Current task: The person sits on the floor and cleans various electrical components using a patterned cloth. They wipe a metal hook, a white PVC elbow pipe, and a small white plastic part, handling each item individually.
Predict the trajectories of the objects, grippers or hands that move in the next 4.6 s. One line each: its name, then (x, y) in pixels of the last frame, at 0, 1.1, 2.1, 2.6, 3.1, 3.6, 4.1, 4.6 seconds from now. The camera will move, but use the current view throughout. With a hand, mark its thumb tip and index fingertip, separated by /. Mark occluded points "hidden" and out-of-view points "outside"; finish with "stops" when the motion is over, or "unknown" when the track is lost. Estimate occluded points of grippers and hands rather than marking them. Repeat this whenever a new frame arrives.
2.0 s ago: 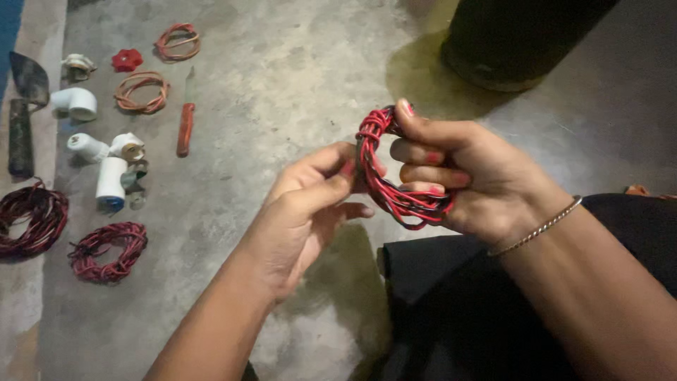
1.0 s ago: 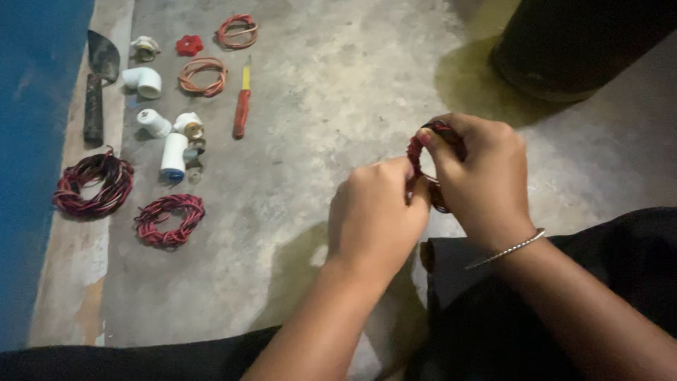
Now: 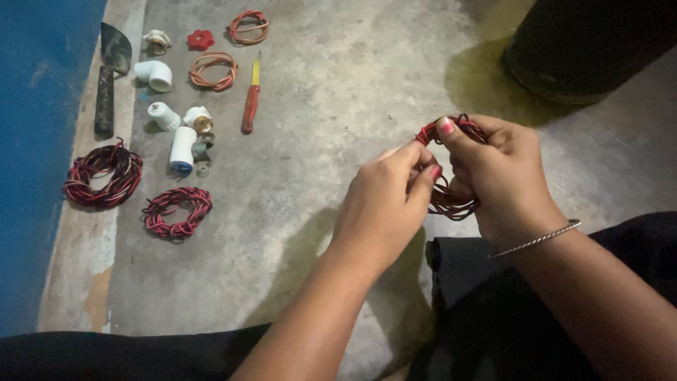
right hand: (443, 121)/(430, 138) (453, 111)/(457, 134) unknown

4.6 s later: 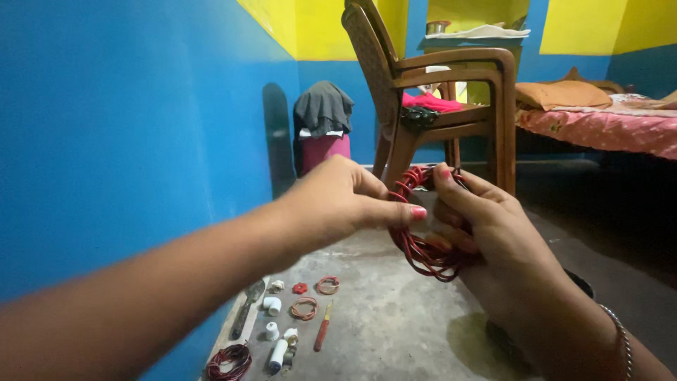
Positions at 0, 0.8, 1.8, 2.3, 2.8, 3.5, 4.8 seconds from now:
red and black wire coil: (432, 222) (399, 260) (344, 244) (331, 333) (333, 378) (336, 370) outside
left hand: (413, 215)/(397, 224) (381, 253)/(368, 260) (330, 231)/(331, 238) (322, 325)/(308, 331) (320, 372)/(317, 380) (351, 380)/(321, 353) outside/(219, 375)
right hand: (445, 166)/(440, 190) (419, 224)/(397, 234) (342, 219)/(326, 217) (342, 314)/(342, 318) outside/(424, 366) outside/(424, 364) outside/(411, 352)

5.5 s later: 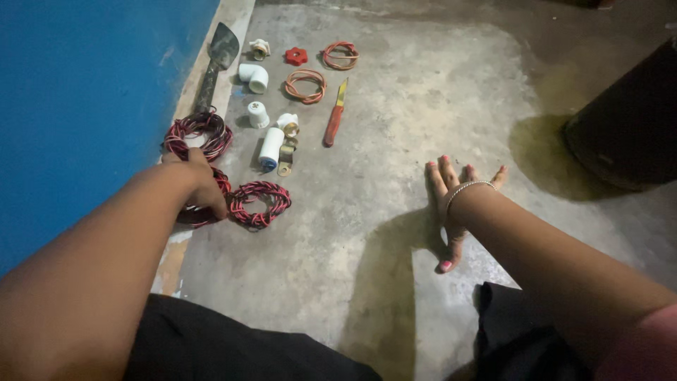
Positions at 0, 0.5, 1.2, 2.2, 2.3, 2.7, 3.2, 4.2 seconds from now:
left hand: (224, 218)/(188, 154) (231, 211)/(184, 135) (309, 148)/(300, 96) outside outside (617, 116)/(650, 78) (661, 130)/outside (632, 132)/outside
right hand: (443, 275)/(432, 163) (443, 274)/(427, 164) (539, 183)/(545, 166) (658, 191)/outside (636, 185)/outside (610, 181)/outside (647, 185)/outside (642, 190)/outside

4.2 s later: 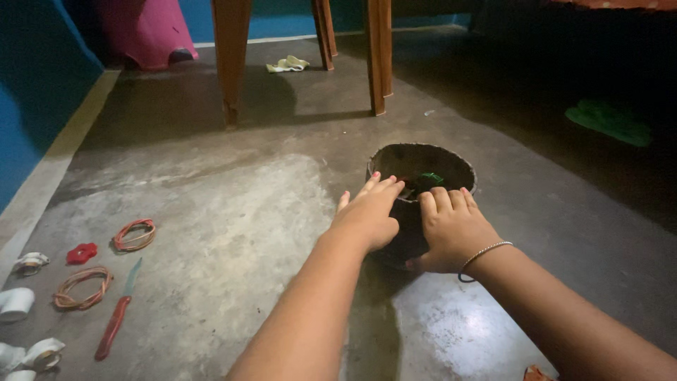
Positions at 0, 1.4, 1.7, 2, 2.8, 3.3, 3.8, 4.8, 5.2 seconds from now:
metal S-shaped hook: hidden hidden hidden hidden hidden hidden (468, 161) (420, 193) (408, 266)
orange patterned cloth: (537, 374) (537, 374) (537, 374) (537, 374) (537, 374) (537, 374) (537, 374) (537, 374) outside
left hand: (381, 225)/(399, 182) (396, 193)/(398, 168) (396, 187)/(400, 167) (395, 186)/(404, 171) (392, 191)/(401, 181) (392, 191)/(396, 182) (423, 190)/(386, 168) (423, 164)/(437, 176) (436, 248)/(431, 263)
right hand: (413, 267)/(428, 194) (425, 216)/(411, 195) (415, 220)/(404, 210) (409, 217)/(395, 214) (415, 220)/(424, 220) (432, 170)/(433, 149) (513, 107)/(511, 107) (547, 318)/(563, 267) outside/(608, 346)

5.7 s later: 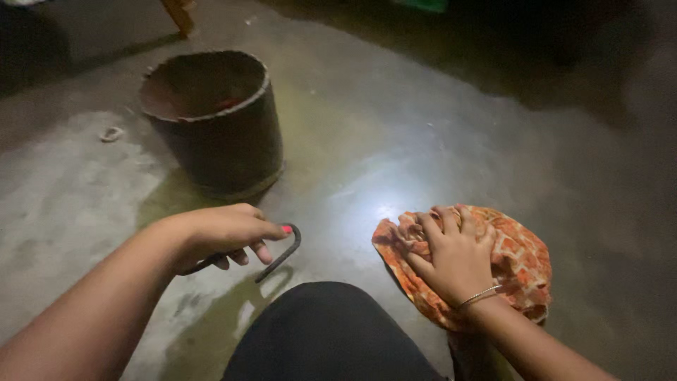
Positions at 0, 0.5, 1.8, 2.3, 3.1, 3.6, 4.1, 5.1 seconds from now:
metal S-shaped hook: (249, 251) outside (70, 377) outside outside outside outside outside
orange patterned cloth: (471, 265) (390, 229) (179, 339) (194, 333) outside outside outside outside
left hand: (290, 232)/(275, 247) (116, 350)/(121, 354) (97, 352)/(68, 339) outside outside outside outside outside
right hand: (405, 252)/(421, 215) (375, 159)/(386, 187) (148, 319)/(134, 287) (151, 316)/(140, 311) outside outside outside outside

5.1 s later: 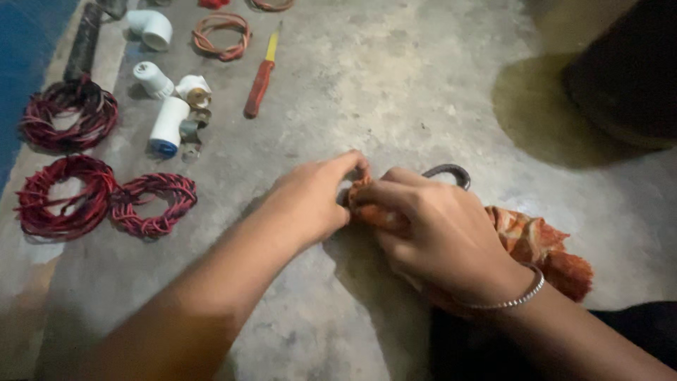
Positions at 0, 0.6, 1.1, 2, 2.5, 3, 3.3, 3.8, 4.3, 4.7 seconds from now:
metal S-shaped hook: (407, 188) (398, 192) (409, 182) (399, 187) (410, 177) (412, 176) (403, 190) (408, 185) (405, 181) (420, 177)
orange patterned cloth: (502, 246) (480, 247) (493, 245) (474, 235) (494, 225) (491, 224) (470, 246) (482, 226) (480, 240) (403, 277)
left hand: (354, 214)/(361, 178) (367, 221)/(360, 176) (345, 209)/(358, 173) (357, 219)/(353, 177) (362, 218)/(357, 176) (364, 216)/(362, 170) (362, 222)/(362, 177) (364, 222)/(359, 175) (360, 216)/(361, 169) (346, 205)/(364, 167)
right hand: (388, 227)/(361, 199) (438, 184)/(439, 170) (384, 232)/(369, 193) (441, 178)/(448, 163) (467, 156)/(482, 137) (462, 158)/(474, 140) (434, 180)/(435, 161) (441, 172)/(479, 142) (433, 193)/(442, 136) (373, 218)/(370, 156)

